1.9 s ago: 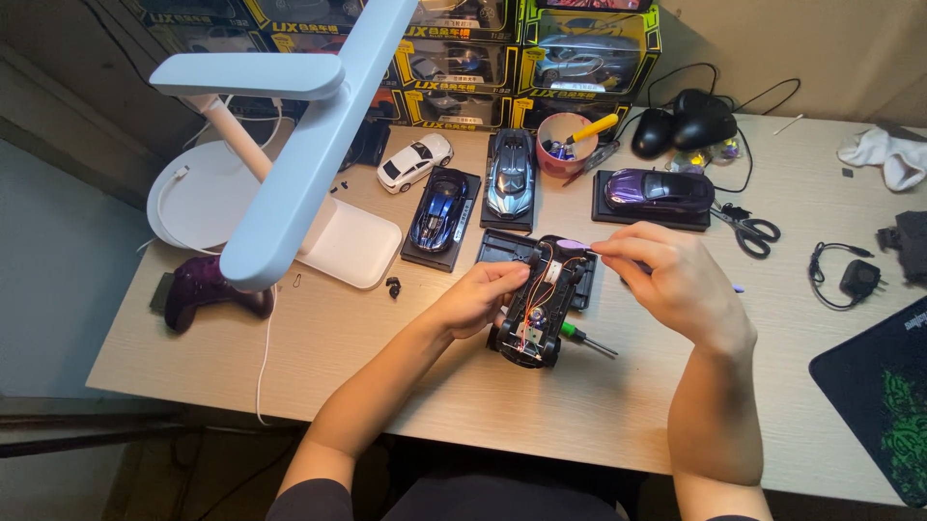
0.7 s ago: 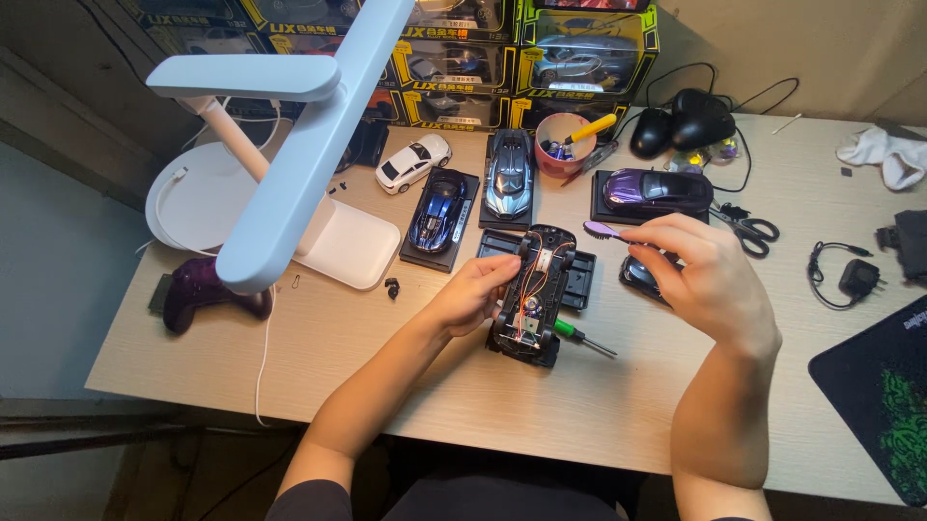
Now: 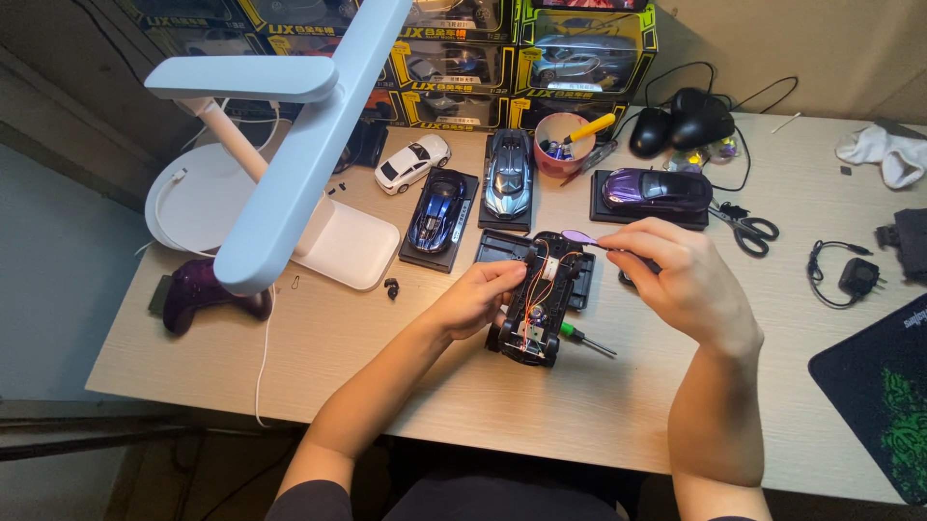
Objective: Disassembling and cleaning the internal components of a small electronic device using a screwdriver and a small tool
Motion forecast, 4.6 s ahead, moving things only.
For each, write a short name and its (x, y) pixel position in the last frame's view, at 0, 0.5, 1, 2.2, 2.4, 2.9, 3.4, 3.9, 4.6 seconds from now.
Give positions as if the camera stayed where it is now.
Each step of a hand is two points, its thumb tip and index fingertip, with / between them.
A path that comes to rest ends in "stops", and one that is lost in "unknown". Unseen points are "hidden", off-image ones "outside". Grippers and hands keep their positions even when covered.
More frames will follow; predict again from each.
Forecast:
model car chassis with exposed wires: (539, 297) (539, 286) (515, 258) (518, 261) (515, 260) (513, 255) (502, 243) (494, 244) (482, 235)
small purple brush: (594, 242) (591, 238) (587, 232) (567, 262) (562, 273) (568, 272) (559, 289) (552, 285) (593, 271)
left hand: (525, 273)/(531, 286) (519, 268)/(538, 262) (498, 247)/(516, 237) (502, 250)/(520, 238) (502, 250)/(519, 237) (496, 244)/(511, 229) (483, 238)/(496, 228) (485, 238)/(497, 227) (468, 228)/(476, 218)
right hand: (611, 254)/(600, 239) (607, 244)/(597, 243) (602, 241)/(590, 238) (581, 268)/(578, 272) (575, 280)/(570, 285) (586, 277)/(574, 282) (577, 285)/(571, 294) (570, 286)/(566, 293) (614, 284)/(604, 272)

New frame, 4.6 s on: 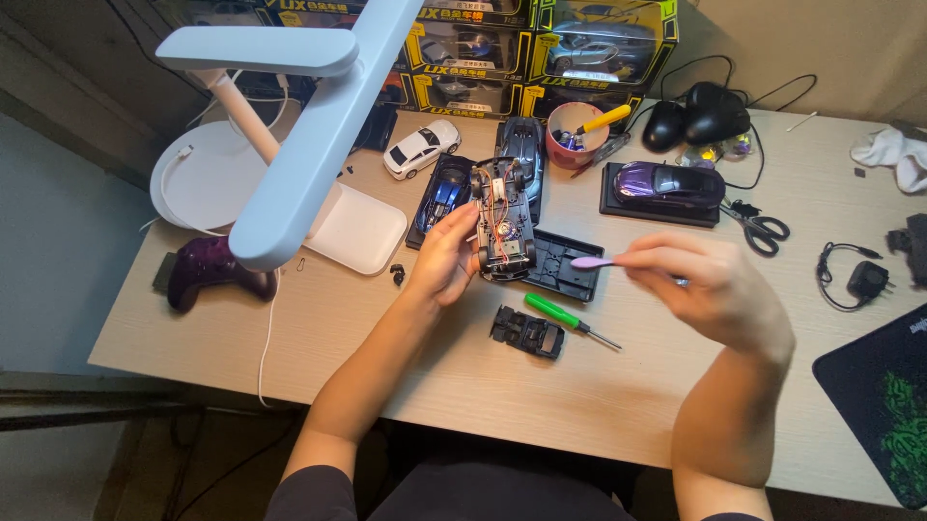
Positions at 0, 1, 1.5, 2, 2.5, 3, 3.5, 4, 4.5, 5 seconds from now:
model car chassis with exposed wires: (503, 219) (456, 323) (450, 305) stops
small purple brush: (605, 262) (794, 265) (784, 281) (739, 291) (751, 308) (730, 325) (610, 251) (634, 230) (644, 239) (604, 259)
black plastic car interior piece: (527, 333) (527, 333) (527, 333) (549, 339) (562, 308) (501, 235) (563, 241) (575, 262) stops
left hand: (478, 215)/(486, 205) (442, 300)/(433, 313) (515, 349)/(546, 305) (539, 330)/(540, 324) (561, 336)/(563, 283) (497, 247)/(503, 184) (540, 198)/(592, 219) (575, 220)/(626, 232) (583, 230)/(617, 234) (572, 220)/(610, 222)
right hand: (627, 276)/(617, 264) (799, 271)/(809, 265) (786, 284)/(796, 277) (756, 295)/(755, 287) (766, 309)/(768, 305) (746, 320)/(741, 314) (631, 252)/(623, 253) (658, 249)/(650, 232) (665, 258)/(658, 239) (633, 281)/(621, 263)

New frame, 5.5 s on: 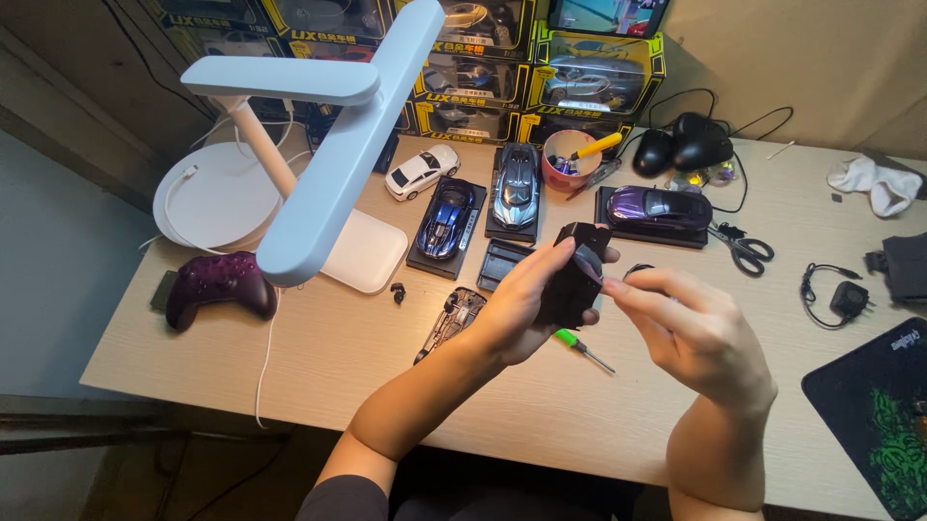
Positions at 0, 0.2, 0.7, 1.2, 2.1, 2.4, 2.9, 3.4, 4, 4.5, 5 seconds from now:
small purple brush: (597, 276) (608, 270) (606, 279) (613, 267) (595, 283) (592, 273) (602, 270) (603, 284) (608, 267) (596, 287) (600, 285)
black plastic car interior piece: (572, 276) (575, 278) (578, 284) (575, 281) (560, 316) (555, 308) (557, 311) (554, 314) (551, 310) (555, 318) (556, 321)
left hand: (571, 240)/(602, 246) (575, 247)/(607, 236) (571, 237)/(616, 241) (569, 237)/(610, 243) (555, 264)/(593, 283) (548, 258)/(584, 275) (554, 263)/(596, 271) (558, 264)/(597, 272) (554, 254)/(585, 260) (560, 261)/(593, 267) (565, 265)/(597, 267)
right hand: (624, 301)/(611, 286) (630, 296)/(624, 278) (636, 299)/(623, 281) (637, 290)/(630, 272) (625, 303)/(606, 282) (621, 294)/(604, 272) (628, 290)/(615, 269) (630, 301)/(613, 281) (630, 287)/(621, 265) (620, 306)/(607, 287) (627, 304)/(615, 288)

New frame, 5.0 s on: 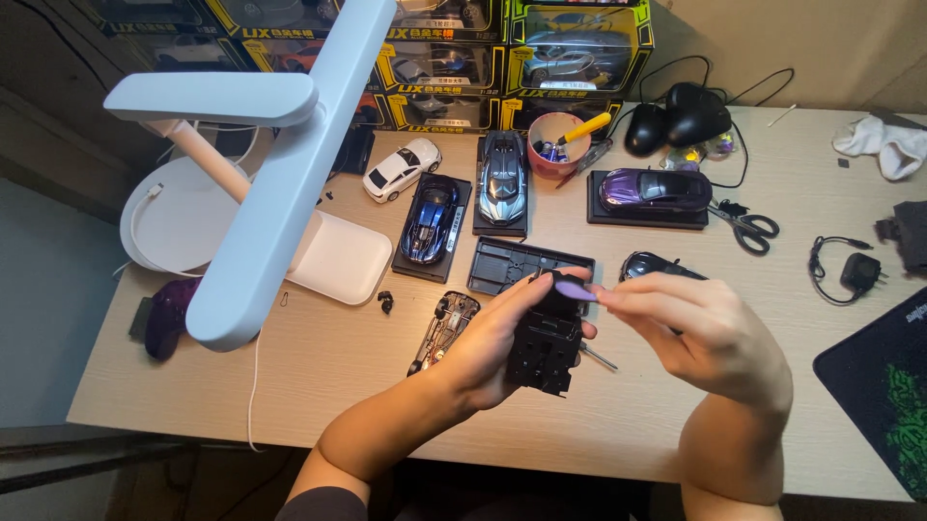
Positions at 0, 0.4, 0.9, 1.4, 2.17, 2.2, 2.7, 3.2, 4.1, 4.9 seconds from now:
small purple brush: (591, 297) (583, 315) (591, 304) (596, 285) (589, 297) (592, 291) (590, 302) (594, 287) (587, 291) (574, 314)
right hand: (621, 316)/(607, 300) (615, 333)/(598, 314) (623, 324)/(605, 305) (626, 292)/(608, 276) (624, 304)/(605, 292) (626, 299)/(608, 289) (625, 314)/(606, 301) (628, 297)/(610, 286) (623, 298)/(602, 290) (610, 328)/(590, 312)

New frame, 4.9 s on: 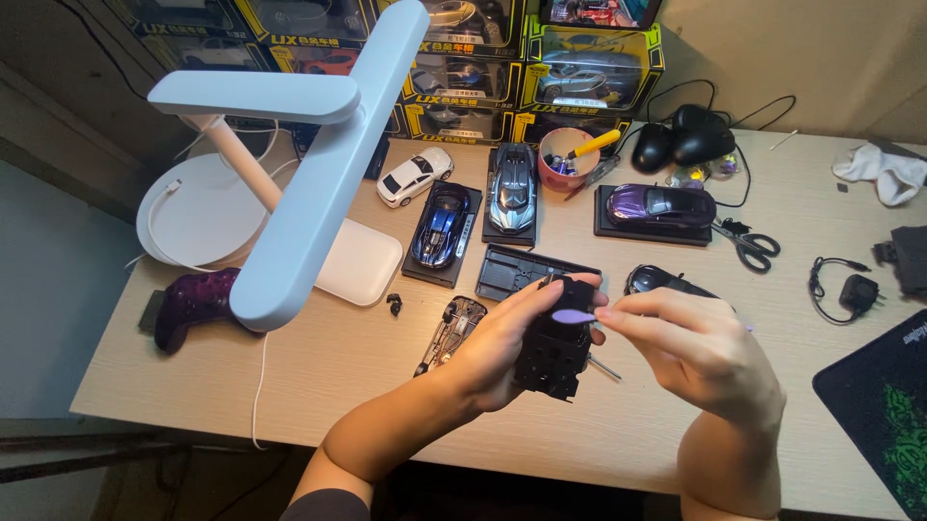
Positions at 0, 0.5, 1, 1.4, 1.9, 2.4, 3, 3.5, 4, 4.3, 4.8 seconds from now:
small purple brush: (588, 317) (587, 322) (600, 294) (623, 290) (618, 304) (617, 303) (612, 297) (591, 316) (597, 311) (601, 313) (608, 307)
left hand: (563, 284)/(597, 279) (542, 270)/(598, 280) (555, 278)/(600, 272) (547, 274)/(601, 290) (554, 280)/(615, 308) (554, 276)/(604, 288) (562, 288)/(597, 271) (553, 281)/(578, 257) (564, 288)/(587, 262) stops
right hand: (622, 331)/(604, 315) (620, 336)/(604, 321) (627, 307)/(615, 296) (648, 303)/(638, 290) (644, 311)/(636, 304) (645, 312)/(632, 304) (644, 312)/(627, 304) (626, 334)/(609, 320) (631, 329)/(614, 313) (634, 333)/(617, 315) (637, 325)/(622, 310)

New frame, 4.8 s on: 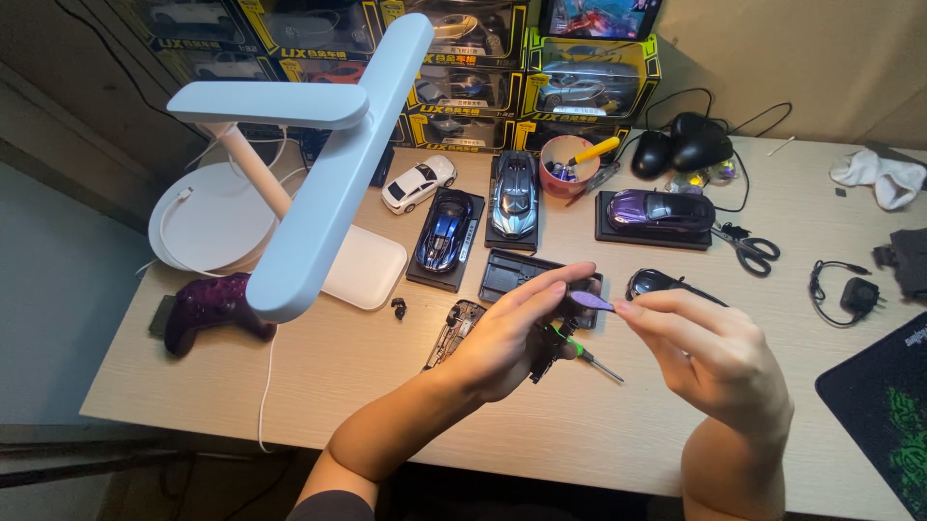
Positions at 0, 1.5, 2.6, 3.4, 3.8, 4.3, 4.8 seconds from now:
small purple brush: (607, 305) (591, 321) (591, 321) (579, 328) (584, 320) (579, 331) (580, 328)
black plastic car interior piece: (552, 334) (549, 317) (555, 312) stops
left hand: (563, 288)/(590, 269) (545, 265)/(596, 268) (549, 265)/(575, 259) stops
right hand: (636, 323)/(621, 308) (626, 339)/(607, 323) (625, 338)/(606, 322) (616, 347)/(593, 331) (619, 339)/(598, 323) (614, 351)/(592, 335) (614, 350)/(594, 332)

